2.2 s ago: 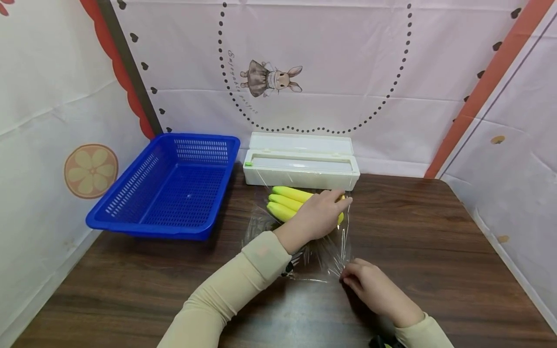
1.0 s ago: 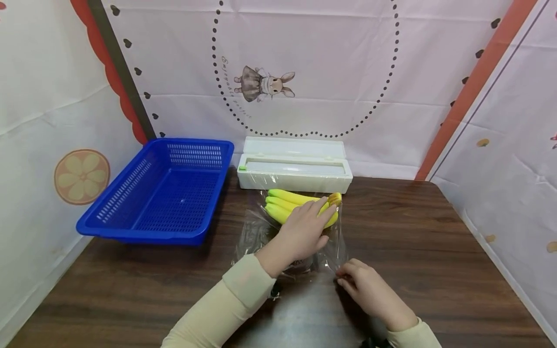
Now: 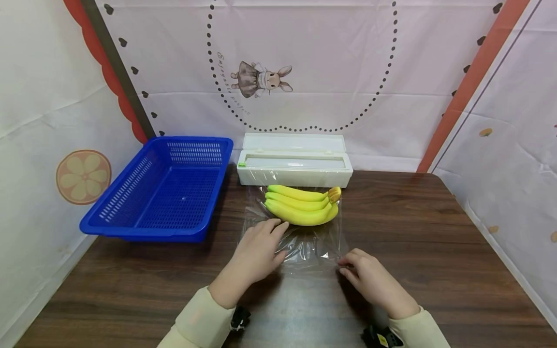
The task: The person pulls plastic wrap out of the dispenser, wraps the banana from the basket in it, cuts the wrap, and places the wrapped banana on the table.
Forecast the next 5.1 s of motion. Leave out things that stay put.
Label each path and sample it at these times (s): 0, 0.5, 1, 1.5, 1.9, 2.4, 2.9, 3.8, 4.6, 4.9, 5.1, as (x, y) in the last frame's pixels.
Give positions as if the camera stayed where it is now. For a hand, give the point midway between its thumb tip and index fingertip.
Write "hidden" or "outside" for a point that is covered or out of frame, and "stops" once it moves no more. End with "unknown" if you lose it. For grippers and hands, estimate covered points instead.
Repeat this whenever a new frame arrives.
sheet of clear plastic wrap: (295, 239) (294, 237) (293, 235) (292, 233) (291, 232) (292, 231) (293, 229) (293, 226) (295, 222) (296, 219) (296, 215)
left hand: (284, 238) (257, 259) (247, 269) (245, 268) (244, 265) (245, 259) (245, 253) (250, 243) (249, 225) (249, 217) (250, 212)
right hand: (337, 269) (336, 268) (335, 265) (337, 263) (340, 265) (343, 264) (345, 259) (348, 243) (351, 233) (349, 227) (349, 222)

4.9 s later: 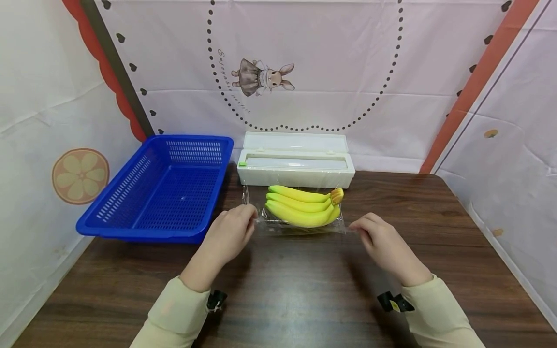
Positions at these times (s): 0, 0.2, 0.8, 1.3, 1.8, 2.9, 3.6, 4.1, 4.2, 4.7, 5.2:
sheet of clear plastic wrap: (298, 221) (298, 217) (299, 213) (300, 211) (300, 211) (300, 209) (301, 209) (301, 209) (301, 209) (300, 205) (299, 204)
left hand: (250, 219) (251, 214) (254, 202) (257, 198) (259, 201) (259, 196) (281, 202) (294, 213) (297, 215) (299, 223) (295, 220)
right hand: (352, 230) (352, 224) (347, 214) (344, 214) (340, 217) (341, 207) (328, 214) (315, 219) (312, 220) (303, 222) (302, 223)

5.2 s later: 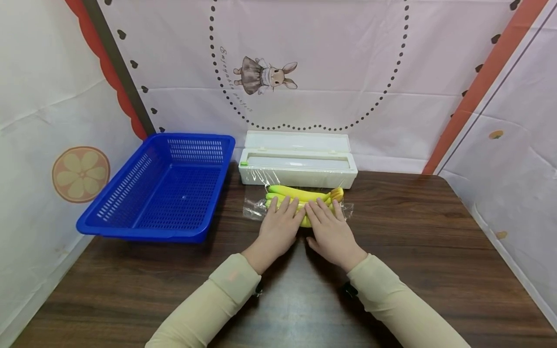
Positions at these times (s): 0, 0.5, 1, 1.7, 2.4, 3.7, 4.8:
sheet of clear plastic wrap: (301, 204) (301, 200) (302, 195) (301, 189) (301, 181) (305, 187) (304, 195)
left hand: (297, 220) (299, 213) (298, 209) (299, 205) (298, 202) (295, 205) (296, 209)
right hand: (304, 223) (307, 220) (305, 213) (303, 207) stops

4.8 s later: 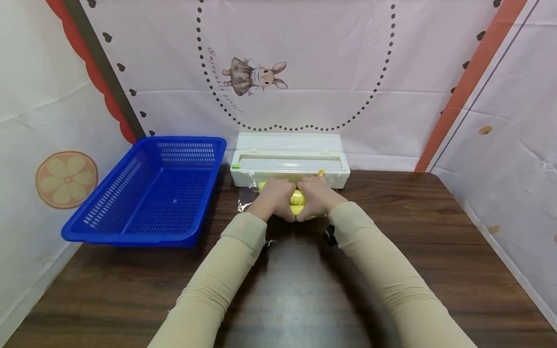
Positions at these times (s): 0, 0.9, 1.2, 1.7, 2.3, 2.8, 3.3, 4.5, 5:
left hand: (288, 209) (285, 210) (285, 211) (285, 209) (290, 202) stops

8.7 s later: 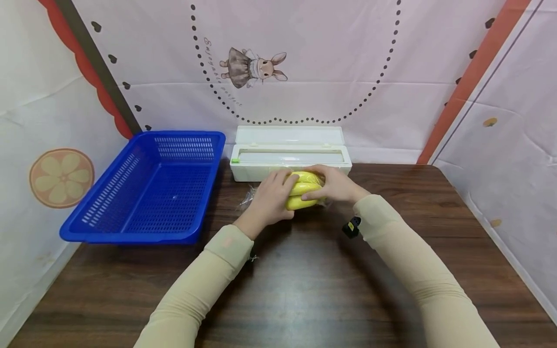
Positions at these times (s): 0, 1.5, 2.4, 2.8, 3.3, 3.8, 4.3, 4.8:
right hand: (298, 183) (301, 186) (300, 186) (299, 189) (300, 196) (301, 201) stops

